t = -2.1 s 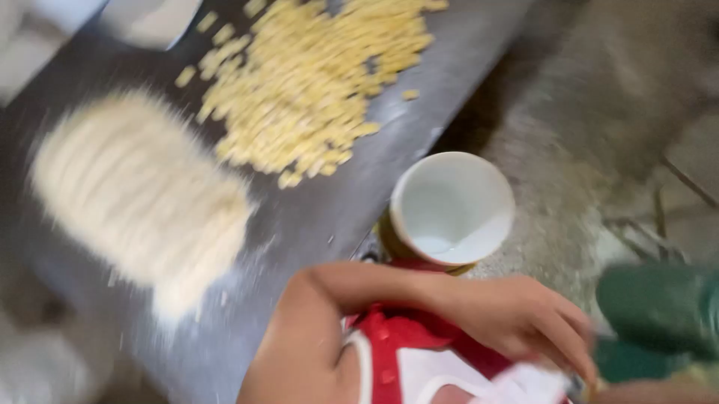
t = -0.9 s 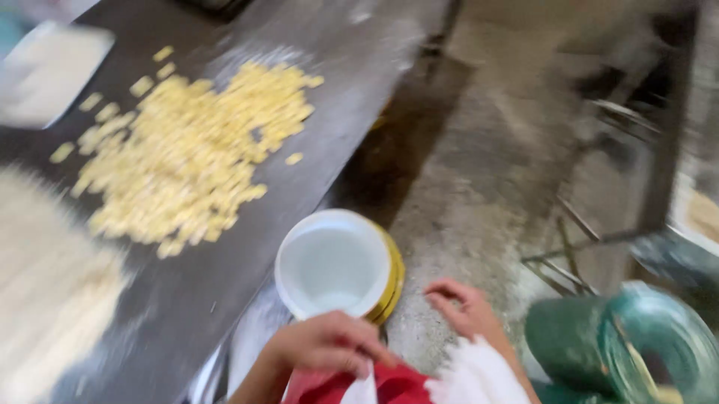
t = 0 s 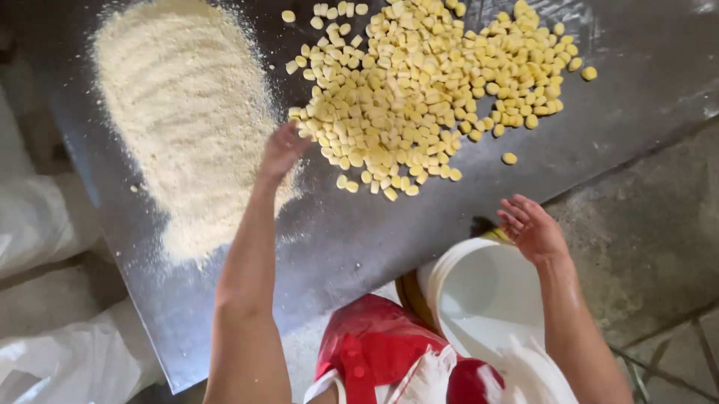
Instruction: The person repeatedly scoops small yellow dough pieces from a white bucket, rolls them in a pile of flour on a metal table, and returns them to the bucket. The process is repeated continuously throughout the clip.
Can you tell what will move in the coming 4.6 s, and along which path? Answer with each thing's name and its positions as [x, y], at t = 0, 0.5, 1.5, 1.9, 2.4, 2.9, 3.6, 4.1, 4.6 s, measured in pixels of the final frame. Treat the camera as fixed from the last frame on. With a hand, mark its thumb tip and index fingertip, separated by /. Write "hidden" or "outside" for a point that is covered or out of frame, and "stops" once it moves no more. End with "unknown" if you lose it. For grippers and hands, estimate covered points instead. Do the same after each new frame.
handful of yellow dough pieces: [365, 151] [376, 159] [443, 167] [493, 274] [494, 255] hidden hidden hidden hidden
handful of yellow dough pieces: hidden hidden hidden hidden hidden [380, 138] [377, 149] [461, 219] [484, 266]
left hand: [311, 138]/[292, 122] [350, 138]/[343, 141] [443, 170]/[444, 146] [491, 258]/[488, 254] [489, 252]/[487, 238] [359, 212]/[349, 192] [375, 152]/[368, 136] [458, 216]/[459, 199] [484, 275]/[483, 263]
right hand: [527, 201]/[517, 195] [424, 152]/[401, 150] [469, 160]/[454, 153] [507, 266]/[502, 258] [498, 263]/[501, 251] [457, 253]/[453, 240] [398, 145]/[381, 145] [482, 221]/[474, 210] [494, 271]/[491, 259]

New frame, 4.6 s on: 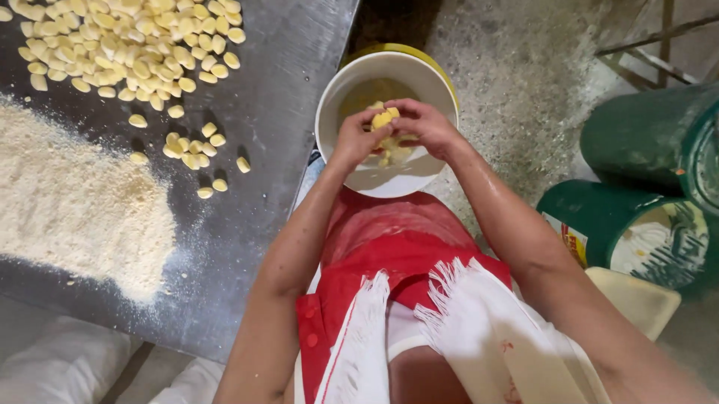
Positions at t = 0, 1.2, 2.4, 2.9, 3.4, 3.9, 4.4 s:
handful of yellow dough pieces: [385, 121] [381, 116] [377, 140] [365, 147] hidden hidden hidden
handful of yellow dough pieces: [195, 149] [195, 149] [195, 149] [195, 149] [195, 149] [195, 149] [223, 143]
left hand: [392, 129]/[389, 116] [383, 123]/[387, 118] [367, 137]/[369, 132] [370, 145]/[362, 127] [284, 188]/[268, 173] [204, 160]/[191, 147] [253, 143]/[245, 123]
right hand: [398, 118]/[392, 106] [390, 140]/[392, 119] [379, 148]/[381, 135] [396, 113]/[395, 103] [371, 117]/[375, 110] [255, 153]/[248, 141] [263, 139]/[250, 121]

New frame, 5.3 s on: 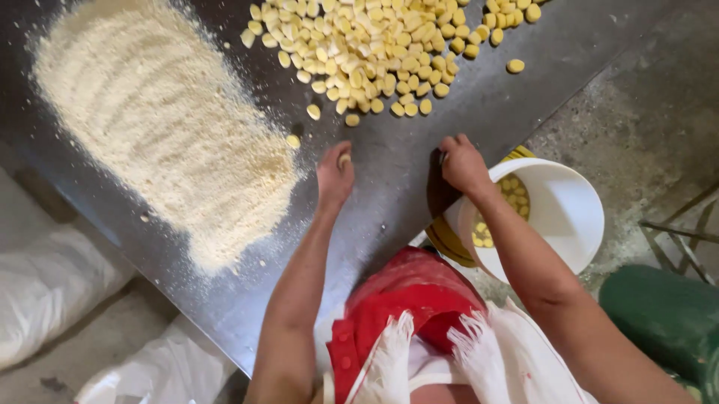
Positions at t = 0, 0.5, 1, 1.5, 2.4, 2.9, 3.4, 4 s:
handful of yellow dough pieces: hidden [343, 122] [355, 162] [504, 189] hidden hidden hidden hidden
handful of yellow dough pieces: hidden hidden hidden hidden [335, 116] [428, 150] hidden hidden
left hand: [346, 159]/[348, 143] [342, 114]/[342, 98] [359, 169]/[353, 147] [511, 202]/[506, 170] [313, 145]/[291, 116] [436, 173]/[428, 137] [430, 186]/[425, 162] [179, 214]/[165, 204]
right hand: [445, 160]/[444, 147] [406, 133]/[409, 130] [362, 168]/[358, 153] [516, 197]/[516, 182] [354, 140]/[338, 108] [439, 137]/[420, 134] [528, 197]/[531, 180] [199, 185]/[175, 170]

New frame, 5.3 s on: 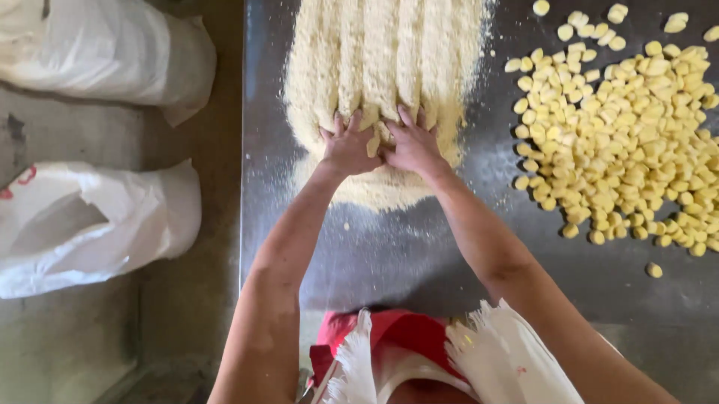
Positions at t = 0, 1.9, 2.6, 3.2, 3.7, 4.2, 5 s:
pile of pale flour: [380, 90] [401, 169] [371, 150] [400, 166] [400, 160] [389, 148] [410, 162]
left hand: [379, 165]/[374, 129] [391, 73]/[390, 40] [387, 267]/[388, 249] [362, 92]/[374, 66] [367, 116]/[364, 90] [372, 291]/[369, 270] outside/[564, 394]
right hand: [380, 155]/[384, 117] [407, 66]/[415, 30] [408, 264]/[402, 241] [403, 92]/[393, 57] [437, 83]/[450, 52] [446, 293]/[445, 258] [615, 359]/[585, 318]

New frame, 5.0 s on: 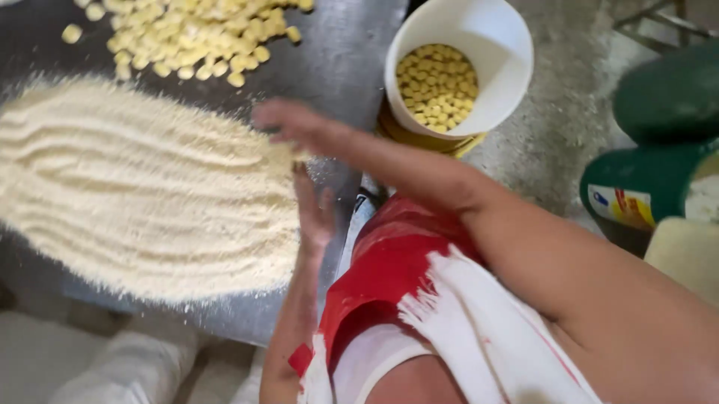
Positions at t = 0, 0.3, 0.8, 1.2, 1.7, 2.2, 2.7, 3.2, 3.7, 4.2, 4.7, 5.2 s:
handful of yellow dough pieces: hidden hidden hidden [246, 42] [238, 45] [408, 75] [420, 91] hidden hidden hidden hidden hidden
handful of yellow dough pieces: hidden hidden hidden hidden hidden hidden hidden hidden [221, 98] [229, 84] [222, 97] [225, 96]
left hand: [324, 185]/[296, 163] [420, 124]/[418, 95] [354, 64]/[347, 46] [140, 50]/[126, 52] [217, 40]/[213, 22] [395, 78]/[387, 47] [418, 83]/[410, 71] [359, 109]/[359, 94] [231, 117]/[203, 90] [243, 90]/[234, 72] [220, 97]/[209, 80] [235, 103]/[228, 86]
right hand: [263, 114]/[255, 110] [450, 58]/[449, 53] [423, 68]/[411, 67] [362, 9]/[348, 32] [245, 5]/[231, 27] [422, 43]/[403, 47] [437, 88]/[434, 79] [438, 60]/[435, 52] [291, 121]/[276, 106] [243, 80]/[241, 74] [242, 90]/[233, 81] [240, 106]/[228, 93]

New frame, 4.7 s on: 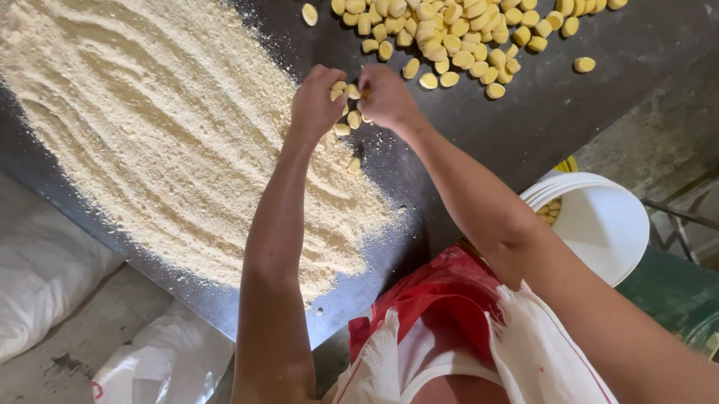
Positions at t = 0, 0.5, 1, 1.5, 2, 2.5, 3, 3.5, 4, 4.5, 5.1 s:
handful of yellow dough pieces: [347, 99] [360, 109] [596, 234] hidden hidden hidden hidden hidden hidden hidden hidden
handful of yellow dough pieces: hidden hidden [381, 133] [333, 95] [346, 125] [372, 141] [564, 220] hidden hidden hidden hidden
left hand: [344, 96]/[342, 71] [364, 118]/[364, 94] [579, 223]/[602, 199] [346, 104]/[341, 74] [357, 130]/[359, 110] [371, 139]/[374, 122] [546, 225]/[558, 207] [481, 197]/[476, 185] [485, 192]/[479, 183] [487, 187]/[479, 180] [489, 185]/[484, 187]
right hand: [368, 98]/[364, 83] [369, 127]/[361, 102] [583, 239]/[576, 207] [496, 204]/[491, 193] [383, 174]/[386, 164] [380, 175]/[376, 163] [546, 203]/[542, 199] [475, 210]/[477, 199] [482, 196]/[485, 189] [478, 191]/[466, 192] [504, 182]/[494, 183]

